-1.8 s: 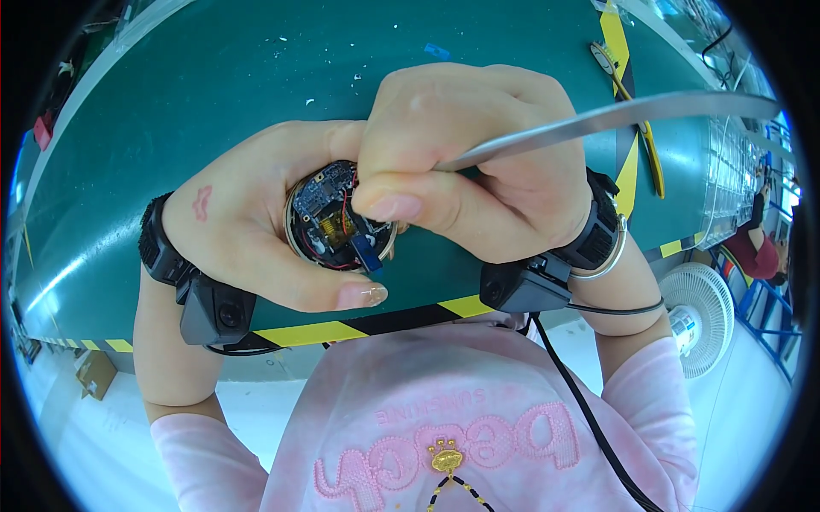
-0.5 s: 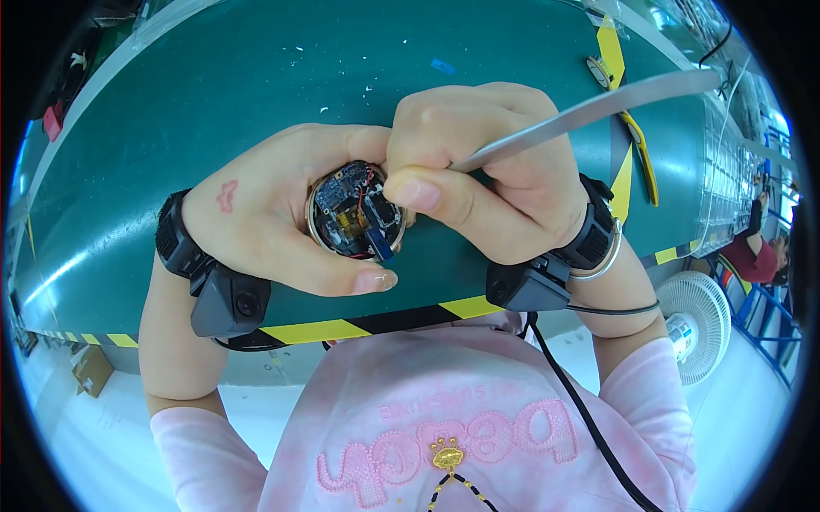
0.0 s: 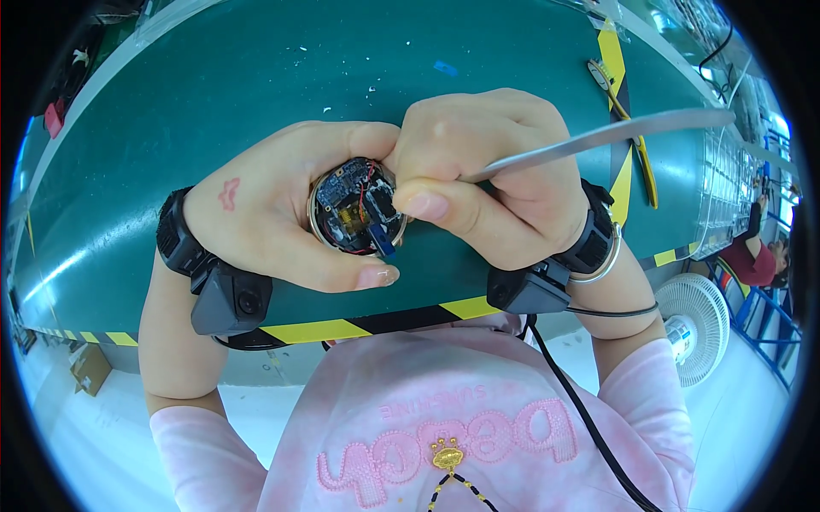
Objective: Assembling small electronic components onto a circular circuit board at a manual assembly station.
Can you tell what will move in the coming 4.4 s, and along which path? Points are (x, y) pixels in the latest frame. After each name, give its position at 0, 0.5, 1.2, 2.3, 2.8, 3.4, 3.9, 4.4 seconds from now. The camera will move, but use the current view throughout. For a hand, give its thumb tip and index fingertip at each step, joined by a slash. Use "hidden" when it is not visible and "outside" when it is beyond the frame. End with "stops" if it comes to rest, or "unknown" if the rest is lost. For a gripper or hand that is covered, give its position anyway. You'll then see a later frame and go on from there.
round watch case with circuit board: (357, 207) (357, 209) (354, 204) (366, 200) (366, 191) (362, 197) (358, 198) (356, 182)
metal tweezers: (545, 154) (563, 161) (533, 250) (511, 218) (506, 280) (505, 270) (516, 180) (508, 219)
left hand: (381, 285)/(417, 195) (381, 284)/(413, 194) (365, 289)/(415, 175) (382, 276)/(403, 194) (379, 275)/(406, 182) (381, 285)/(409, 185) (380, 276)/(398, 183) (377, 217)/(397, 158)
right hand: (389, 212)/(411, 198) (389, 210)/(412, 197) (389, 235)/(403, 212) (411, 217)/(421, 204) (402, 235)/(407, 211) (399, 243)/(397, 219) (399, 186)/(411, 167) (411, 181)/(422, 178)

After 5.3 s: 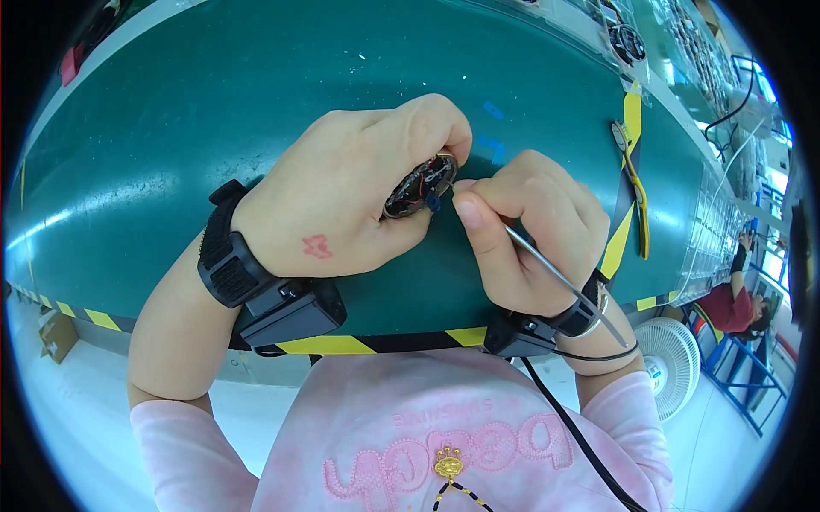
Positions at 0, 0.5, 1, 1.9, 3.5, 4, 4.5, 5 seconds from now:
round watch case with circuit board: (420, 187) (418, 181) (416, 179) (411, 170) (410, 169) (412, 166) (413, 186) (407, 173)
metal tweezers: (532, 251) (551, 216) (554, 215) (523, 258) (537, 259) (527, 260) (520, 228) (505, 227)
left hand: (425, 202)/(451, 162) (426, 195)/(451, 154) (427, 197)/(457, 150) (436, 192)/(450, 137) (431, 191)/(451, 132) (433, 183)/(456, 127) (409, 195)/(443, 141) (403, 187)/(435, 130)
right hand: (464, 196)/(479, 202) (479, 180)/(482, 182) (486, 180)/(480, 177) (449, 203)/(471, 194) (453, 200)/(475, 194) (448, 189)/(461, 178) (451, 183)/(449, 165) (450, 185)/(458, 164)

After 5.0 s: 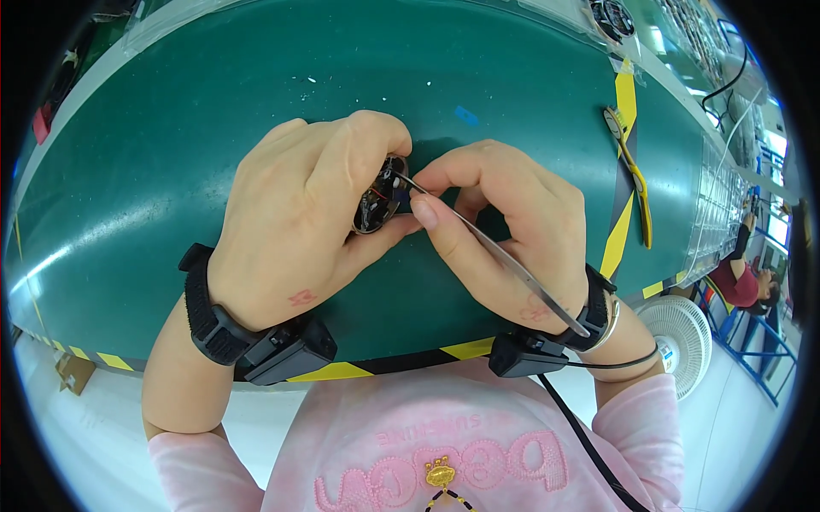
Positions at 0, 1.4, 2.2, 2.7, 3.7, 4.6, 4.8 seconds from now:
round watch case with circuit board: (381, 196) (384, 198) (382, 198) (381, 194) (371, 179) (378, 183) (378, 184)
metal tweezers: (489, 246) (493, 254) (489, 260) (495, 237) (513, 217) (503, 243) (498, 250)
left hand: (381, 208)/(403, 148) (382, 208)/(407, 155) (383, 210)/(406, 153) (376, 205)/(401, 150) (375, 211)/(383, 137) stops
right hand: (426, 205)/(433, 182) (428, 205)/(442, 198) (433, 206)/(438, 195) (435, 201)/(440, 189) (440, 185)/(440, 169) (453, 188)/(453, 183) (447, 189)/(446, 186)

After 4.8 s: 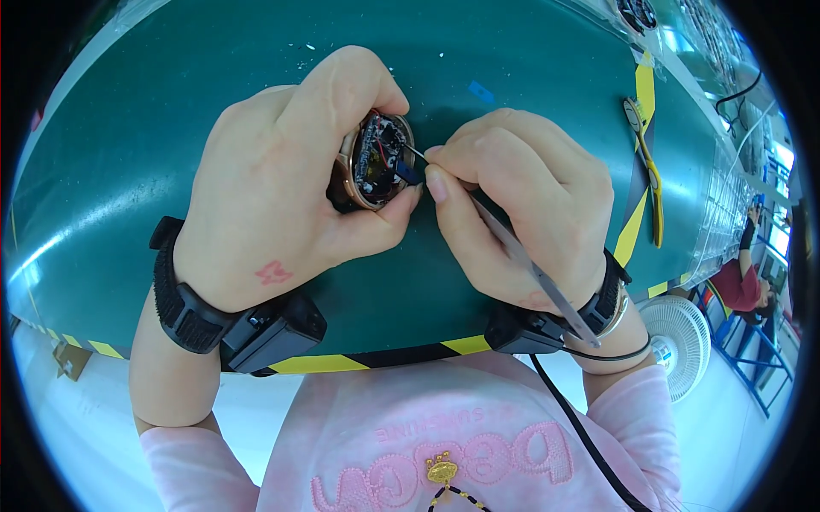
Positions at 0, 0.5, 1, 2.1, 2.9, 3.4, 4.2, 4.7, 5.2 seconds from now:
round watch case with circuit board: (375, 160) (376, 160) (374, 160) (374, 160) (375, 162) (373, 164) (358, 142) (352, 101) (375, 85)
metal tweezers: (506, 238) (508, 240) (507, 236) (507, 234) (510, 243) (502, 241) (581, 224) (484, 145) (484, 145)
yellow toothbrush: (651, 169) (651, 169) (651, 169) (651, 169) (651, 169) (651, 169) (651, 169) (651, 169) (673, 168)
left hand: (384, 186)/(389, 109) (389, 182)/(388, 109) (391, 182)/(386, 108) (392, 186)/(386, 113) (392, 190)/(381, 114) (393, 191)/(382, 115) (396, 230)/(368, 49) (388, 177)/(414, 50) (398, 145)/(403, 41)
right hand: (451, 168)/(451, 164) (454, 167)/(454, 163) (452, 167)/(452, 163) (451, 164)/(450, 159) (455, 169)/(455, 165) (455, 170)/(450, 161) (523, 157)/(536, 133) (603, 100)/(607, 63) (655, 184)/(661, 174)

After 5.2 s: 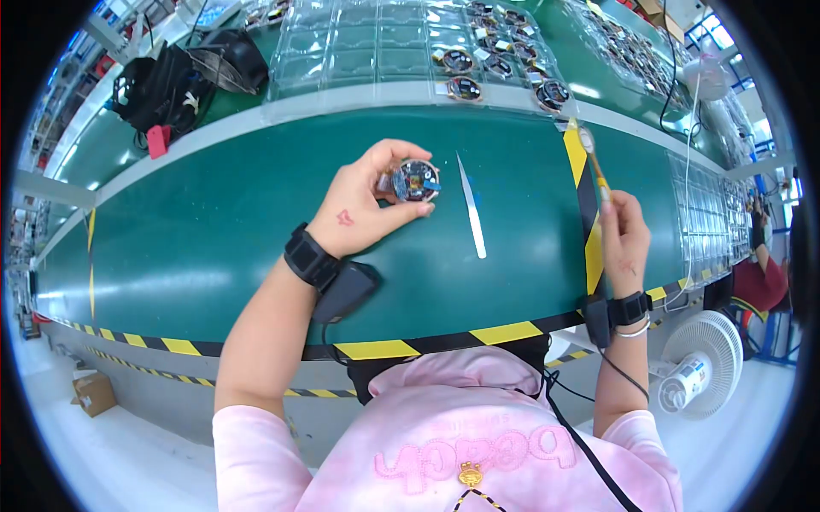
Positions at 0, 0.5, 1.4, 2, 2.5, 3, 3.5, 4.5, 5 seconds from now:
round watch case with circuit board: (415, 182) (418, 205) (411, 200) (376, 186) (346, 174) (419, 195) (407, 202) (421, 250) (428, 272)
yellow toothbrush: (603, 187) (496, 220) (497, 213) (506, 200) (507, 203) (473, 223) (487, 212) (583, 189) (581, 189)
left hand: (429, 210)/(425, 160) (434, 232)/(429, 187) (431, 219)/(413, 179) (371, 179)/(394, 166) (345, 187)/(360, 165) (432, 217)/(425, 170) (425, 223)/(415, 180) (433, 310)/(434, 216) (434, 335)/(447, 232)
right hand: (601, 206)/(605, 198) (511, 234)/(515, 226) (497, 235)/(502, 230) (510, 219)/(511, 218) (509, 222)/(510, 219) (488, 237)/(491, 234) (493, 235)/(500, 234) (599, 206)/(602, 204) (600, 205)/(602, 200)

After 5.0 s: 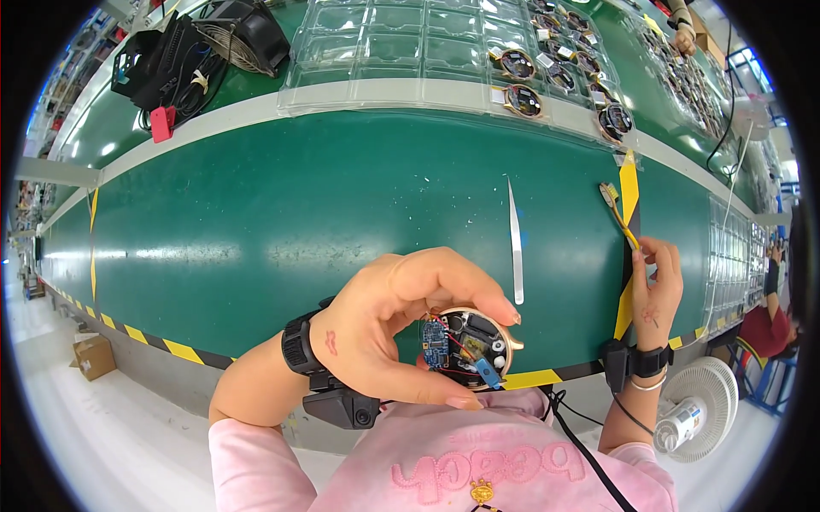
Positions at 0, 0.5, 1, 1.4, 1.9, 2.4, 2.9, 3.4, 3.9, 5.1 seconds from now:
round watch case with circuit board: (468, 347) (467, 342) (445, 243) (449, 237) (455, 226) (446, 220) (434, 202) (433, 204) (440, 209) (458, 277)
metal tweezers: (515, 241) (515, 241) (515, 241) (515, 241) (515, 241) (515, 241) (515, 241) (524, 244) hidden (555, 291)
yellow toothbrush: (627, 232) (629, 232) (626, 238) (529, 255) (539, 248) (596, 229) (600, 195) stops
left hand: (462, 407)/(500, 313) (465, 403)/(500, 310) (463, 285)/(460, 216) (461, 269)/(459, 202) (468, 257)/(460, 201) (467, 253)/(454, 195) (456, 230)/(435, 175) (456, 230)/(436, 175) (459, 239)/(443, 181) (470, 326)/(491, 256)
right hand: (642, 251)/(644, 246) (568, 300)/(571, 294) (634, 257)/(645, 246) (565, 266)/(567, 256) (553, 266)/(554, 259) (607, 253)/(610, 247) (543, 254)/(522, 248) (532, 261)/(527, 255) (573, 259)/(566, 257) (501, 284)/(507, 267)

